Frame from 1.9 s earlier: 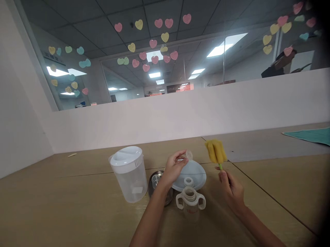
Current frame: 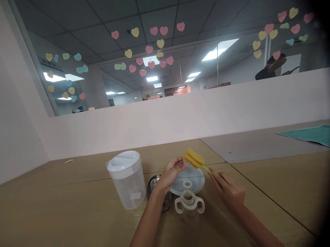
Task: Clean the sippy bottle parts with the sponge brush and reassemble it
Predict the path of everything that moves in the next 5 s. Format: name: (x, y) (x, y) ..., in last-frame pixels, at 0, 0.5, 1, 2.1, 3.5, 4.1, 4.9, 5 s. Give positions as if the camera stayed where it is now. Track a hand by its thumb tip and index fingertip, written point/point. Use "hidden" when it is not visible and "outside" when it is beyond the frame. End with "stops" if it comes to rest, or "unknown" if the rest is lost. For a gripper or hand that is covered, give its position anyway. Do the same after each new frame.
clear silicone nipple: (184, 163) (183, 159) (178, 159) (178, 163) (181, 166) (161, 173) hidden hidden
left hand: (187, 165)/(187, 158) (182, 159)/(187, 158) (175, 159)/(182, 157) (179, 158)/(177, 151) (177, 167)/(182, 167) (163, 165)/(158, 166) (171, 175)/(168, 176) (176, 174)/(174, 177)

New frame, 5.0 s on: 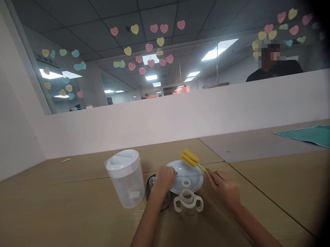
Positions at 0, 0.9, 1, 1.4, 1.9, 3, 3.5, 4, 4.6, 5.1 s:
yellow sponge brush with green handle: (200, 166) (202, 166) (200, 168) (203, 165) (205, 165) (200, 169) (201, 168) (203, 166) (194, 138) (186, 160)
clear sippy bottle with white handles: (189, 205) (189, 205) (189, 205) (189, 205) (189, 205) (189, 205) (189, 205) (191, 207) (188, 175) (159, 157)
white screw collar ring: (186, 183) (183, 175) (184, 170) (186, 164) (182, 161) (154, 188) (156, 198) stops
left hand: (175, 173)/(173, 176) (180, 174)/(182, 172) (181, 171)/(183, 170) (184, 168)/(184, 168) (180, 166)/(182, 164) (153, 193)/(155, 189) (158, 200)/(159, 191) (195, 216)/(189, 193) (186, 181)/(184, 166) (166, 161)/(166, 149)
right hand: (209, 172)/(208, 169) (209, 172)/(209, 170) (207, 174)/(206, 171) (211, 171)/(211, 169) (209, 173)/(209, 171) (206, 175)/(207, 174) (207, 175)/(207, 175) (211, 176)/(210, 172) (202, 146)/(201, 143) (198, 157)/(198, 162)

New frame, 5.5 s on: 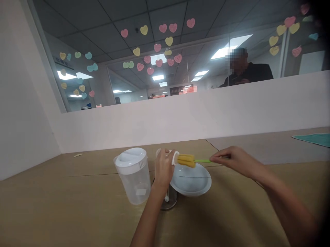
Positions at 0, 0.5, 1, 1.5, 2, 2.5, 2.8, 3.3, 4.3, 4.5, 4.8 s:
yellow sponge brush with green handle: hidden (212, 158) (215, 189) (218, 189) stops
clear sippy bottle with white handles: (167, 157) (168, 160) (198, 191) (201, 211) (199, 209) stops
weighted straw with round top disc: (168, 193) (168, 193) (168, 193) (168, 193) (168, 193) (167, 190) (167, 191) (164, 193) (184, 170) (183, 170) (188, 172)
thin wire straw brush: (193, 177) (193, 177) (193, 177) (193, 177) (193, 177) (198, 170) (189, 169) (188, 174) (206, 166) (207, 166) (204, 168)
left hand: (170, 161)/(176, 152) (172, 164)/(179, 159) (207, 198)/(198, 162) (210, 221)/(209, 200) (171, 169)/(173, 174) (163, 186)/(168, 187) (167, 188)/(171, 189) (167, 185)/(166, 184) (185, 166)/(187, 166) (184, 167)/(189, 165) (189, 169)/(194, 169)
right hand: (212, 158)/(212, 163) (219, 157)/(220, 159) (217, 188)/(218, 189) (214, 176)/(213, 179) (207, 177)/(215, 181) (201, 167)/(205, 170) (191, 163)/(194, 165) (183, 168)/(182, 171) (202, 154)/(203, 171) (200, 155)/(203, 171) (195, 157)/(197, 172)

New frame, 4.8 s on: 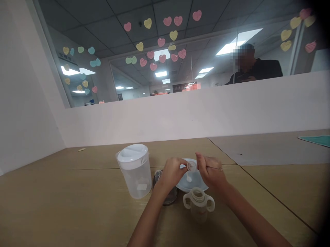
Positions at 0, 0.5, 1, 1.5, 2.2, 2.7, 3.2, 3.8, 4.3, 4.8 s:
weighted straw with round top disc: (189, 169) (195, 172) (193, 167) (190, 167) (191, 165) (199, 167) (187, 171) (186, 164) (195, 170) (197, 175)
thin wire straw brush: (205, 166) (200, 165) (195, 164) (193, 165) (204, 159) (213, 154) (250, 140) (192, 172) (191, 173) (188, 174)
left hand: (190, 166)/(195, 166) (199, 173)/(201, 172) (194, 168)/(196, 169) (193, 168)/(194, 167) (195, 168)/(194, 169) (200, 168)/(200, 168) (186, 171)/(188, 173) (186, 158)/(188, 157) (198, 167)/(201, 163) (201, 175)/(205, 174)
right hand: (197, 155)/(199, 170) (204, 152)/(205, 168) (193, 156)/(194, 168) (191, 157)/(195, 164) (191, 156)/(198, 165) (221, 139)/(234, 155) (268, 132)/(279, 148) (204, 165)/(208, 169) (200, 159)/(200, 163) (195, 160)/(196, 169)

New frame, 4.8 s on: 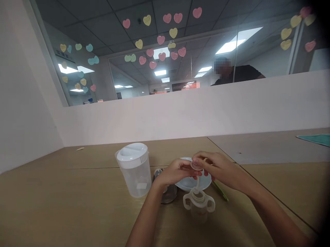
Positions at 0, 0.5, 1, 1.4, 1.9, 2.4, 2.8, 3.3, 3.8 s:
clear silicone nipple: hidden hidden hidden (175, 161) (185, 159) (188, 155) (185, 164) (195, 175) hidden
white screw collar ring: (162, 188) (162, 188) (171, 174) (179, 161) (188, 159) (191, 155) (191, 165) (197, 179) (197, 191)
weighted straw with round top disc: (197, 174) (198, 191) (197, 194) (197, 194) (197, 194) (197, 194) (197, 194) (197, 194) hidden
left hand: (202, 174)/(206, 173) (162, 186)/(164, 178) unknown
right hand: (196, 159)/(196, 168) (196, 196)/(200, 187) (194, 183)/(195, 182) (189, 160)/(190, 165) (185, 157)/(180, 154) (189, 157)/(185, 148) (188, 171)/(187, 165) (194, 181)/(193, 179) (196, 188)/(190, 189)

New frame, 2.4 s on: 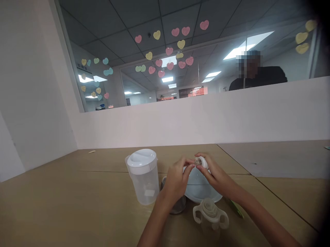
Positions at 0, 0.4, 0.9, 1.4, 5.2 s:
clear silicone nipple: (197, 163) (196, 173) (206, 185) hidden (208, 199)
white screw collar ring: (202, 163) (203, 175) (208, 190) (208, 202) (209, 206)
left hand: (195, 165)/(197, 165) (191, 171)/(193, 171) (216, 227)/(200, 191) (215, 222)/(203, 196) unknown
right hand: (200, 165)/(196, 156) (199, 180)/(197, 174) (206, 191)/(205, 189) (208, 200)/(201, 200) unknown

